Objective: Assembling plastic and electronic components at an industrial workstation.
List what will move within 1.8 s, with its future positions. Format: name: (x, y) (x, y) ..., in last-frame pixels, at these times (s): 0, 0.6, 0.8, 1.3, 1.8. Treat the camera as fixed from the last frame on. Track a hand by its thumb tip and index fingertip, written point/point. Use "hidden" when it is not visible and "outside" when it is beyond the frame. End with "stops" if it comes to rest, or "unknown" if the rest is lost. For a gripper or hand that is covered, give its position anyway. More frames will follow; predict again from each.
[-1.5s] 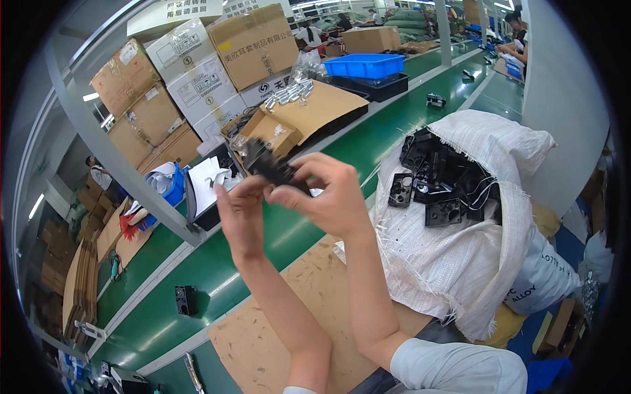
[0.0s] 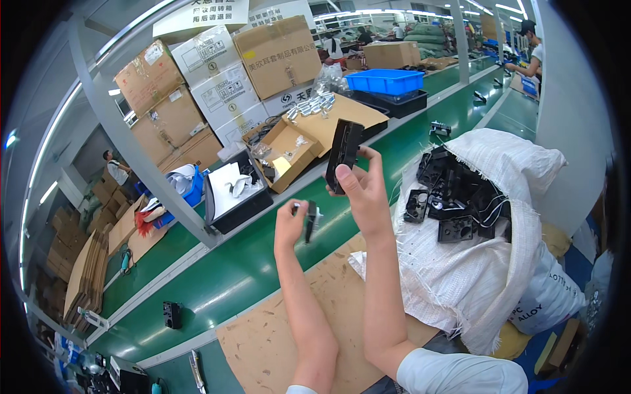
black plastic housing cover: (344, 156) (296, 197) (289, 205) (284, 207) (282, 206)
black gearbox assembly with white gears: (310, 221) (262, 223) stops
left hand: (302, 203)/(301, 207) (212, 195)/(236, 200) stops
right hand: (336, 166)/(347, 152) (303, 216)/(294, 190) (298, 225)/(288, 194) (294, 227)/(283, 195) (292, 229)/(282, 193)

